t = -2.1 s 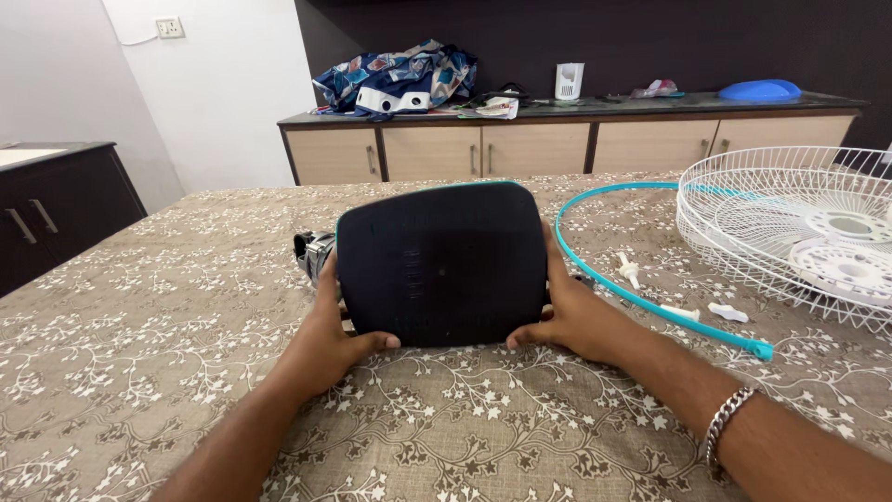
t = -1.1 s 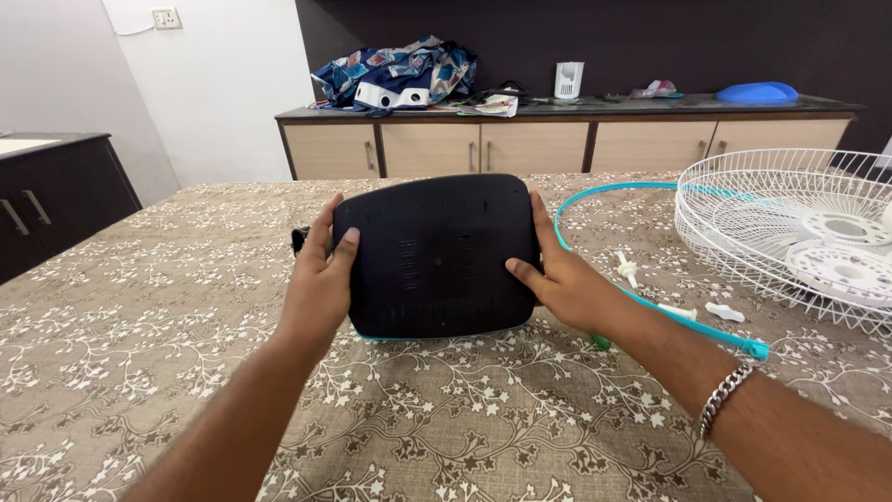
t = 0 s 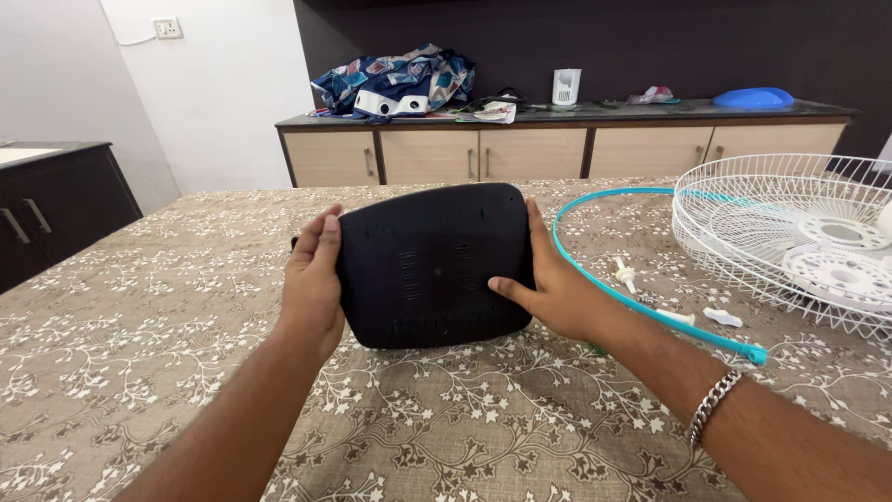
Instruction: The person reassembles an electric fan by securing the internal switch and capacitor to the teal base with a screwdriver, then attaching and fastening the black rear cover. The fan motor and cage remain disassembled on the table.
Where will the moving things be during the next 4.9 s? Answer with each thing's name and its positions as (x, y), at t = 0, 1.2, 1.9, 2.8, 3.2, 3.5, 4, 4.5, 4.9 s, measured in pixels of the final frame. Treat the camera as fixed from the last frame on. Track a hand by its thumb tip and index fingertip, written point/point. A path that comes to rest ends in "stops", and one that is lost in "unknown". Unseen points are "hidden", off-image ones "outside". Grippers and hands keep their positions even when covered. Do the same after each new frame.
left hand: (328, 220)/(346, 208) (370, 233)/(374, 247) (402, 319)/(355, 265) (408, 352)/(352, 255) (385, 314)/(348, 260) (358, 287)/(353, 279) (358, 267)/(346, 264) (516, 224)/(480, 156) (519, 228)/(474, 194)
right hand: (492, 281)/(535, 197) (503, 210)/(504, 220) (511, 335)/(515, 244) (514, 324)/(533, 239) (501, 323)/(515, 262) (511, 269)/(519, 256) (507, 271)/(505, 241) (511, 277)/(514, 242) (569, 240)/(556, 244)

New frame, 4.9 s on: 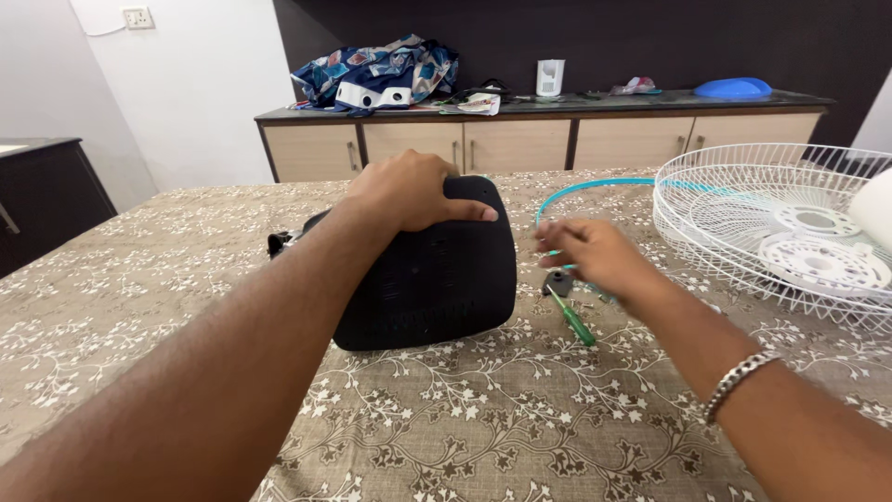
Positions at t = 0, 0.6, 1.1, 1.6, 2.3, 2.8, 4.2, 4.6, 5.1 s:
green-handled screwdriver: (573, 319) (573, 319) (573, 319) (573, 319) (573, 319) (573, 319) (573, 319) (562, 318) (582, 240)
left hand: (494, 224)/(450, 190) (493, 224)/(451, 190) (493, 226)/(449, 179) (492, 223)/(457, 180) (482, 223)/(459, 185) (480, 223)/(458, 186) (486, 210)/(490, 182) stops
right hand: (545, 235)/(534, 239) (593, 310)/(593, 303) (583, 311)/(594, 307) (572, 263)/(570, 258) (495, 203)/(486, 202) (489, 201)/(486, 198) (540, 248)/(558, 264) (574, 347)/(591, 332) (598, 214)/(605, 229)

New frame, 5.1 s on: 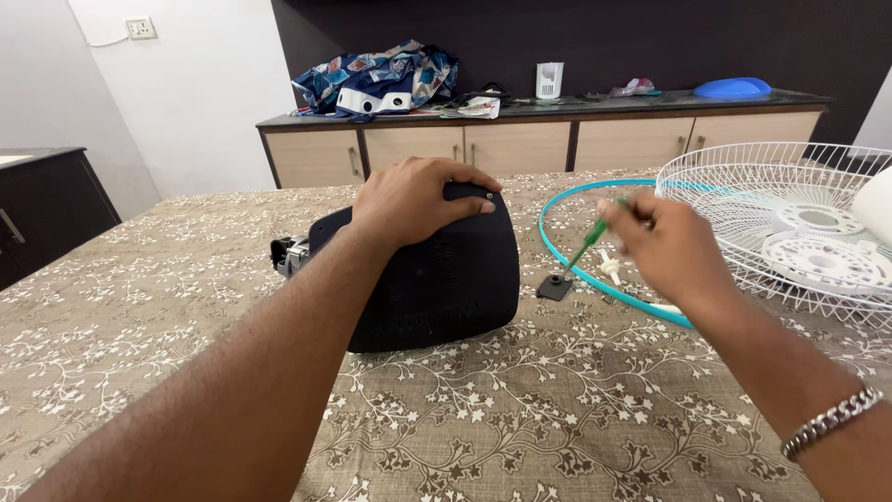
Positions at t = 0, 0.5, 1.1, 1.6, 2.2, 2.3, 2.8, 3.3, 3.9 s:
green-handled screwdriver: (592, 237) (545, 184) (531, 218) (521, 221) (515, 199) (514, 197) (506, 203) (508, 209) (511, 216)
right hand: (605, 211)/(612, 227) (533, 191)/(531, 174) (517, 219)/(528, 209) (502, 225)/(510, 210) (517, 210)/(512, 175) (516, 210)/(513, 164) (515, 221)/(498, 175) (514, 225)/(487, 171) (514, 230)/(486, 196)

